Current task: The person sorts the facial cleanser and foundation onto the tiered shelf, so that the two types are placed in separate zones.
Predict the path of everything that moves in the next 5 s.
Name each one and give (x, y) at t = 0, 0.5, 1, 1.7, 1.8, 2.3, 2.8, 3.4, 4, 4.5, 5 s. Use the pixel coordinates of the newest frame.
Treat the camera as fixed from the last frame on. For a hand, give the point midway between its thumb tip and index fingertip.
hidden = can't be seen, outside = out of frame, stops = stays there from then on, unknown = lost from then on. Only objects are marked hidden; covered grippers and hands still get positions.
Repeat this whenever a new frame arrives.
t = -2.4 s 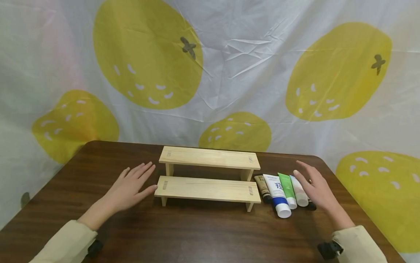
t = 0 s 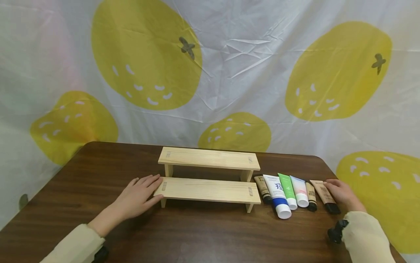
wide peach BB cream tube with black cap: (325, 196) (325, 196) (324, 196) (324, 195) (323, 195) (321, 191) (321, 190) (322, 189) (319, 181) (308, 175) (299, 169)
right hand: (322, 179) (320, 182) (320, 182) (319, 181) (319, 180) (316, 177) (316, 175) (321, 173) (319, 166) (311, 161) (301, 152)

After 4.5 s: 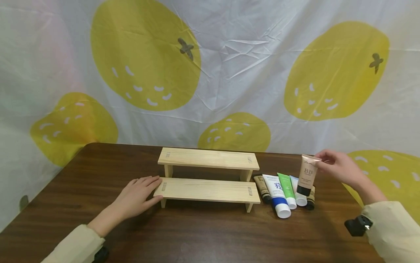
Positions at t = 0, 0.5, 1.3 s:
wide peach BB cream tube with black cap: (307, 175) (298, 169) (275, 158)
right hand: (310, 160) (300, 152) (278, 141)

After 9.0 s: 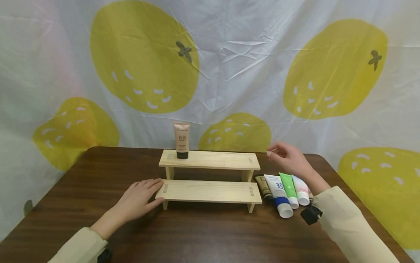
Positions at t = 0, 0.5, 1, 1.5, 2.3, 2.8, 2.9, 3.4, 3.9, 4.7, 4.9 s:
right hand: (266, 152) (279, 157) (297, 162) (308, 169) (314, 179) (315, 181) (315, 181) (313, 182) stops

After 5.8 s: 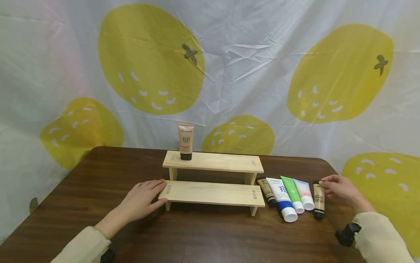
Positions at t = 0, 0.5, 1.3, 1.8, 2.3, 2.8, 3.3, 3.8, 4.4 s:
slim beige foundation tube with black ends: (319, 199) (320, 197) (317, 189) (312, 184) (305, 177) (298, 171) (288, 165) (281, 159) (268, 153)
right hand: (317, 180) (317, 179) (317, 170) (313, 167) (307, 161) (299, 154) (291, 148) (282, 142) (270, 136)

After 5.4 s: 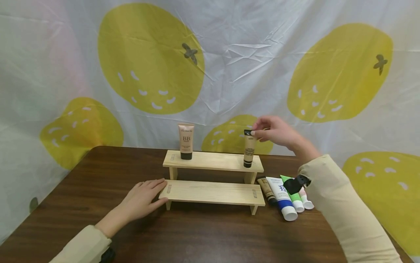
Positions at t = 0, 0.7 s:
slim beige foundation tube with black ends: (249, 148) (235, 144)
right hand: (252, 133) (240, 129)

